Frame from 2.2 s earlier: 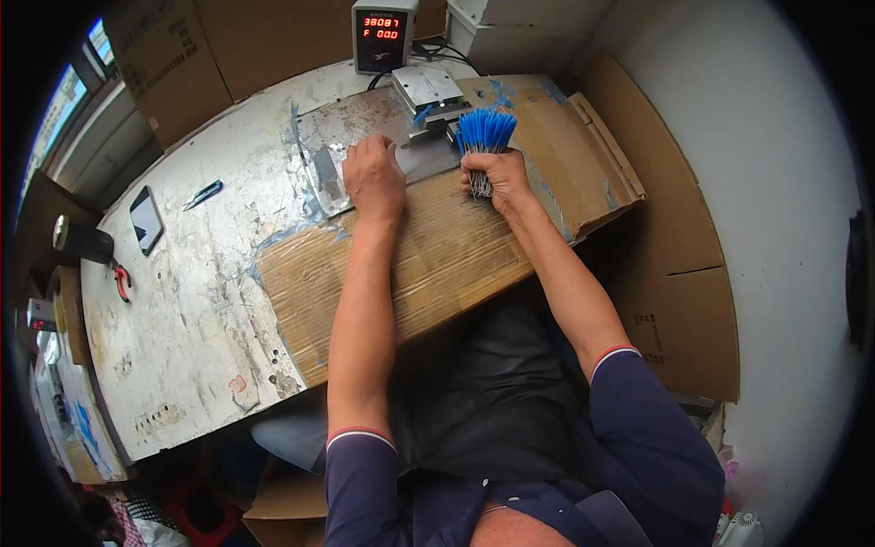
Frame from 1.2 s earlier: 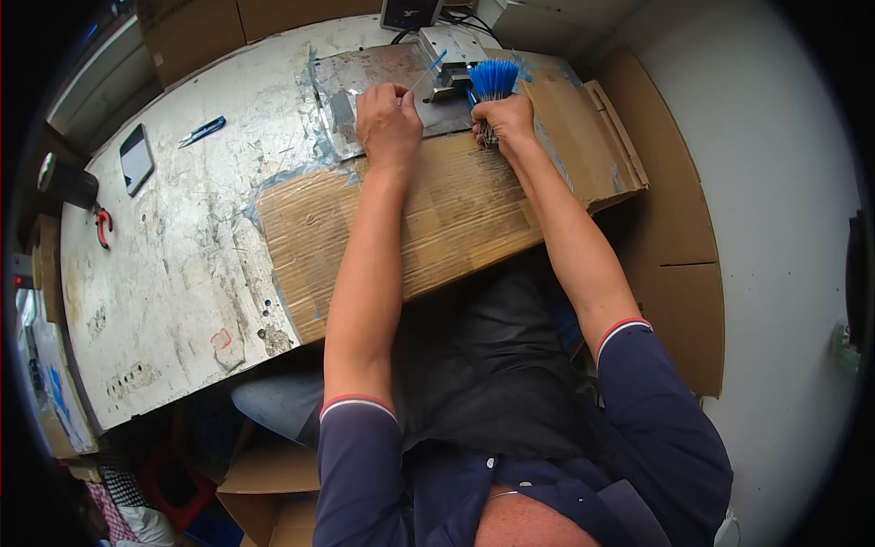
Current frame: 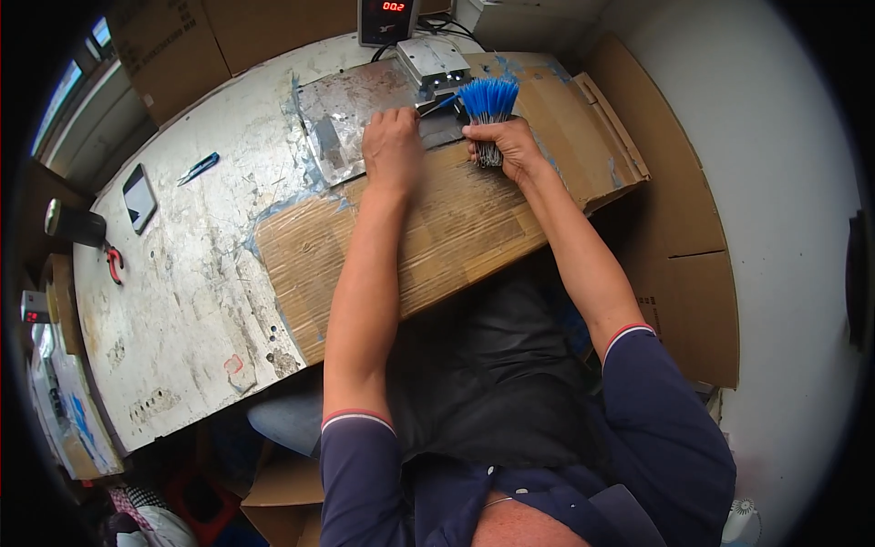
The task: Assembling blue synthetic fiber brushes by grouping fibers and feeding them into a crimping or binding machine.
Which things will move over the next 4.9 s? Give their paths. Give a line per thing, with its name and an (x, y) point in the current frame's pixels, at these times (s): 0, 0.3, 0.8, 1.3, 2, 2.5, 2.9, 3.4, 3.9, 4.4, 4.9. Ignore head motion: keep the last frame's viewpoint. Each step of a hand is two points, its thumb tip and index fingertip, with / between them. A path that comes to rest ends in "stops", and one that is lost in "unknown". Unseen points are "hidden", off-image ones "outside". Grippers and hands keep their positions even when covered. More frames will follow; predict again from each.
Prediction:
large bundle of blue-tipped wires: (488, 115) (488, 120) (458, 133) (476, 125) (488, 111) (495, 115) stops
small bunch of blue-tipped wires: (436, 108) (435, 106) (427, 85) (402, 87) (390, 86) (441, 100) (444, 104) (424, 85) (431, 95) (442, 103) (423, 89)
left hand: (416, 123)/(414, 119) (410, 121)/(410, 117) (412, 109)/(417, 109) (393, 118)/(393, 116) (389, 118)/(384, 115) (422, 119)/(418, 115) (420, 122)/(421, 118) (404, 113)/(402, 111) (415, 113)/(409, 111) (421, 117)/(416, 116) (403, 112)/(399, 113)
right hand: (466, 129)/(472, 127) (467, 133)/(472, 130) (441, 152)/(443, 143) (454, 142)/(456, 138) (465, 122)/(471, 120) (471, 122)/(477, 118) (467, 131)/(475, 126) (467, 126)/(469, 126) (468, 119)/(472, 121) (474, 129)/(478, 128) (471, 137)/(473, 137)

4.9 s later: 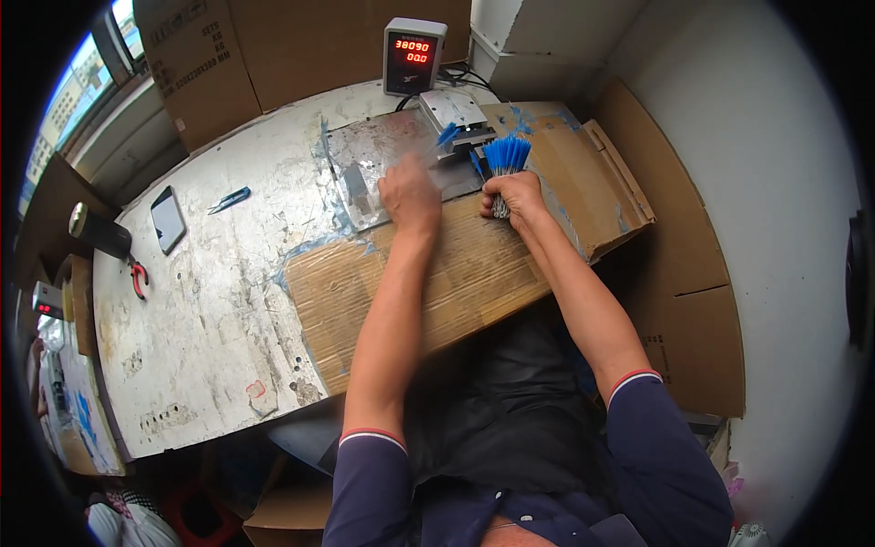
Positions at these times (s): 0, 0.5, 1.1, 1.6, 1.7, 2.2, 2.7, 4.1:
large bundle of blue-tipped wires: (506, 170) (502, 165) (487, 172) (515, 189) (519, 181) (514, 166) (521, 169) (507, 183)
small bunch of blue-tipped wires: (443, 141) (445, 141) (460, 153) (454, 144) (455, 143) (461, 161) (470, 173) (404, 136)
left hand: (424, 163)/(420, 164) (426, 159)/(421, 157) (446, 168)/(440, 167) (432, 167)/(429, 166) (437, 169)/(435, 170) (441, 179)/(441, 182) (445, 188)/(445, 187) (422, 157)/(421, 165)
right hand: (486, 188)/(488, 187) (479, 177)/(482, 178) (457, 173)/(466, 174) (480, 185)/(484, 187) (492, 179)/(496, 179) (487, 164)/(491, 162) (493, 167)/(498, 162) (479, 189)/(482, 187)

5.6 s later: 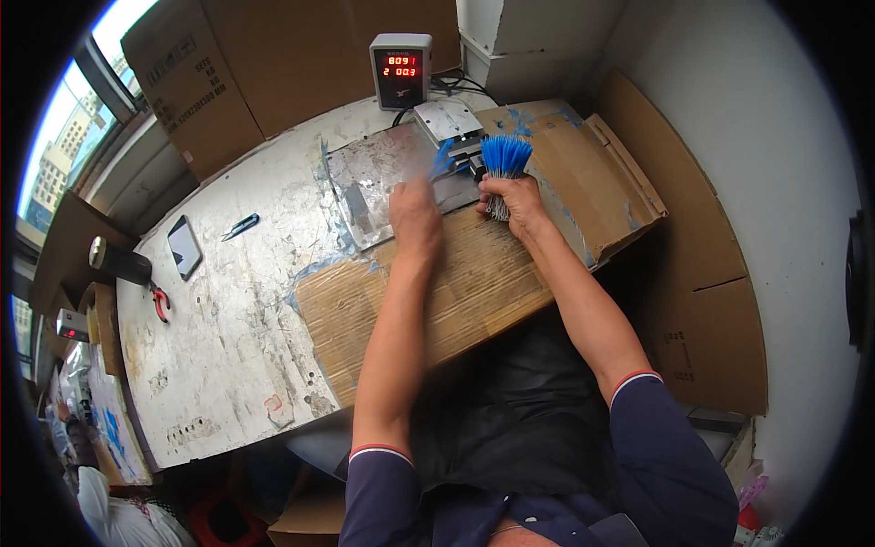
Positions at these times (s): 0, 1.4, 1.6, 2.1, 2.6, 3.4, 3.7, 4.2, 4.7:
large bundle of blue-tipped wires: (505, 171) (506, 185) (504, 183) (504, 175) (500, 169) (508, 180) (510, 181) (486, 190) (493, 182)
small bunch of blue-tipped wires: (439, 163) (402, 148) (413, 149) (404, 151) (400, 156) (456, 163) (458, 162) (433, 150) (422, 151)
left hand: (430, 183)/(429, 173) (422, 167)/(423, 167) (429, 168)/(428, 167) (419, 170)/(422, 173) (413, 172)/(412, 171) (441, 187)/(443, 176) (440, 189)/(442, 180) (434, 167)/(436, 167) (437, 170)/(439, 169)
right hand: (483, 184)/(486, 183) (480, 194)/(481, 195) (481, 195)/(485, 193) (482, 192)/(488, 189) (481, 184)/(487, 187) (490, 193)/(493, 191) (490, 194)/(494, 194) (468, 206)/(470, 202) (473, 203)/(477, 194)

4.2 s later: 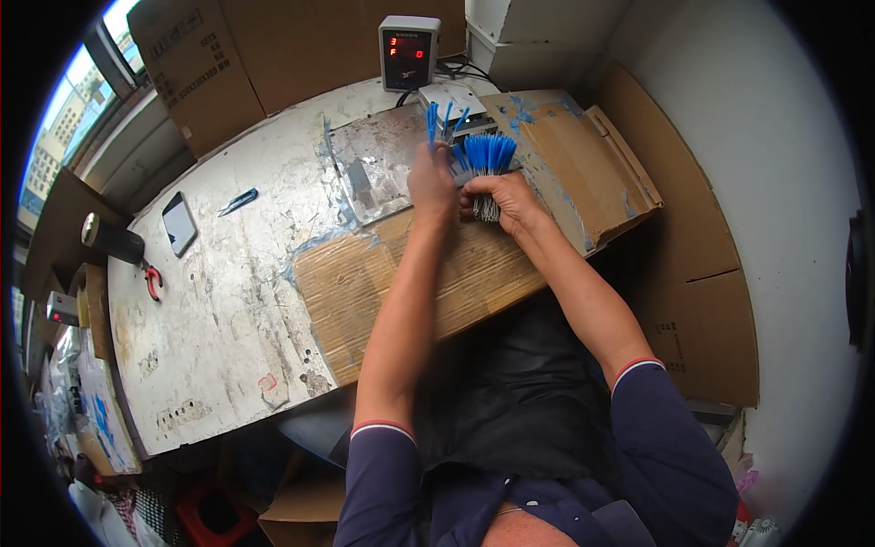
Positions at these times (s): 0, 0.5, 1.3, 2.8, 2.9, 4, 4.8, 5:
large bundle of blue-tipped wires: (488, 171) (496, 163) (509, 157) (508, 154) (506, 151) (511, 159) (509, 149) (509, 148)
small bunch of blue-tipped wires: (437, 130) (426, 130) (411, 129) (441, 140) (415, 134) (456, 141) (436, 131) (439, 131)
left hand: (438, 147)/(440, 147) (441, 150)/(443, 149) (425, 146)/(426, 149) (424, 161)/(425, 157) (407, 157)/(406, 155) (439, 162)/(441, 153) (427, 149)/(424, 149) (426, 153)/(426, 149)
right hand: (470, 186)/(472, 182) (475, 183)/(479, 175) (488, 171)/(493, 172) (485, 171)/(493, 169) (482, 166)/(489, 165) stops

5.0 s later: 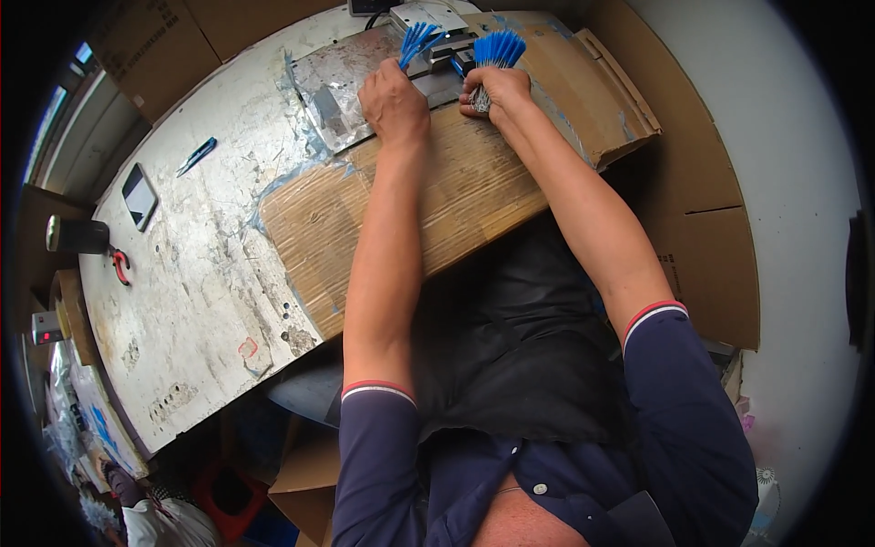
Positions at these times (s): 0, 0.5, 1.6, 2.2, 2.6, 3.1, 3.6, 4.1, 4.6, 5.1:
large bundle of blue-tipped wires: (494, 64) (498, 74) (492, 66) (490, 73) (478, 73) (470, 77) (477, 78) (491, 80) (483, 77) (490, 78)
small bunch of blue-tipped wires: (413, 48) (431, 56) (420, 48) (439, 57) (417, 45) (446, 58) (448, 56) (438, 58) (430, 58) (423, 57)
left hand: (400, 73)/(399, 69) (411, 82)/(414, 74) (406, 68)/(401, 67) (417, 77)/(418, 68) (411, 77)/(407, 72) (445, 78)/(432, 74) (457, 83)/(444, 73) (451, 82)/(444, 75) (445, 81)/(437, 74) (434, 73)/(428, 76)
right hand: (465, 80)/(473, 79) (470, 86)/(476, 87) (465, 83)/(470, 82) (469, 97)/(476, 95) (456, 96)/(462, 94) (450, 106)/(451, 97) (455, 103)/(452, 94) (460, 91)/(464, 86) (451, 93)/(458, 84) (459, 95)/(467, 89)

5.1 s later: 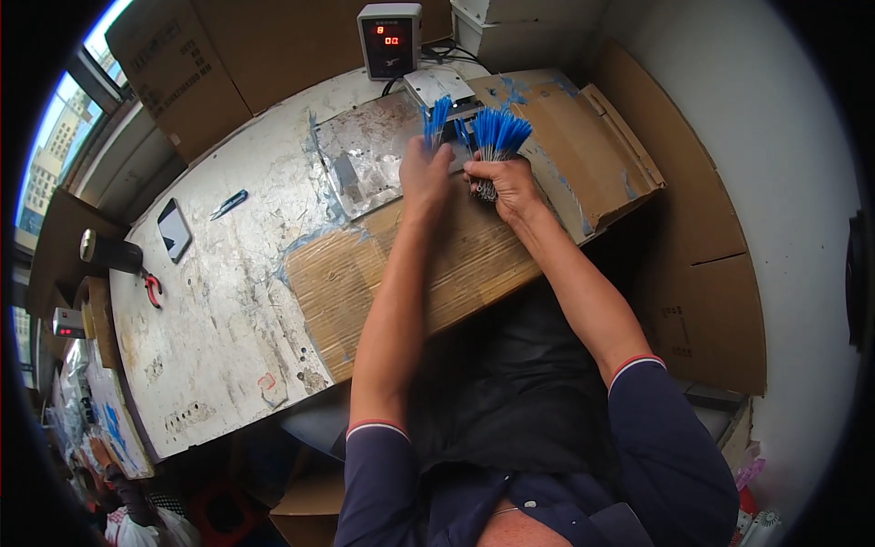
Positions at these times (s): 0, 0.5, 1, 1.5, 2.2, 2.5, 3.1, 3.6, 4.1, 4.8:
small bunch of blue-tipped wires: (435, 127) (391, 125) (438, 126) (439, 127) (414, 122) (439, 126) (443, 129) (417, 122) (440, 124) (447, 129)
left hand: (444, 143)/(439, 145) (402, 137)/(406, 145) (434, 144)/(429, 142) (428, 150)/(428, 144) (410, 140)/(405, 139) (429, 145)/(426, 140) (431, 148)/(430, 142) (412, 142)/(407, 141) (429, 143)/(424, 137) (432, 151)/(430, 146)
right hand: (467, 165)/(474, 158) (477, 156)/(483, 156) (478, 152)/(484, 154) (479, 160)/(483, 162) (474, 152)/(480, 152) (476, 149)/(481, 151) (486, 156)/(489, 159) (475, 161)/(480, 163) (476, 152)/(479, 153) (486, 156)/(486, 158)

